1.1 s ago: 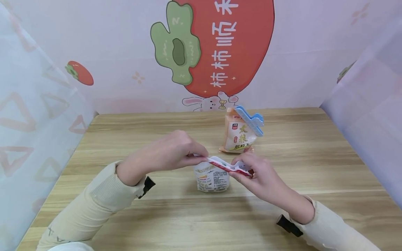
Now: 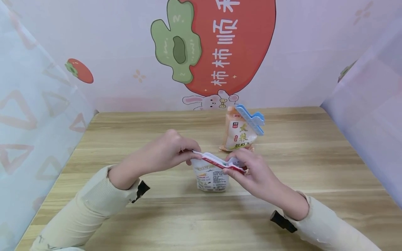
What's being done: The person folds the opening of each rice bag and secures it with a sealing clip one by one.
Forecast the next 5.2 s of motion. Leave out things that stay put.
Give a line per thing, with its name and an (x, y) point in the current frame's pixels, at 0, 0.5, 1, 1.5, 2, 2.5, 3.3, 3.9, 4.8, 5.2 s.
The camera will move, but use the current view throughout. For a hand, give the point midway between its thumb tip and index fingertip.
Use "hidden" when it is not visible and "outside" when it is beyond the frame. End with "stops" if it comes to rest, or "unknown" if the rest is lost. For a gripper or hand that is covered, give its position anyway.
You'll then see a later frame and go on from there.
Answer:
white sealing clip: (225, 162) (223, 162) (220, 161) (218, 161) (214, 158) (211, 160) (209, 156) stops
right hand: (225, 171) (223, 170) (221, 169) (217, 168) (213, 166) (214, 167) (226, 174) stops

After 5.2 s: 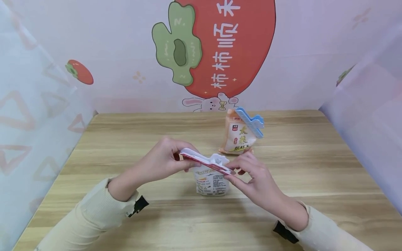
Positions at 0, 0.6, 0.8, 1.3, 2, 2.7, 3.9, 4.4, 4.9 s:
white rice bag with red top edge: (211, 179) (211, 179) (211, 179) (211, 179) (209, 177) (204, 170) (194, 152) (191, 146) (191, 141)
white sealing clip: (208, 160) (208, 161) (208, 161) (208, 161) (207, 157) (201, 150) (190, 131) (187, 125) (187, 119)
left hand: (200, 165) (195, 174) (196, 180) (202, 182) (201, 180) (195, 174) (186, 156) (184, 150) (183, 144)
right hand: (226, 175) (228, 181) (227, 183) (225, 188) (222, 185) (218, 177) (206, 158) (203, 152) (202, 146)

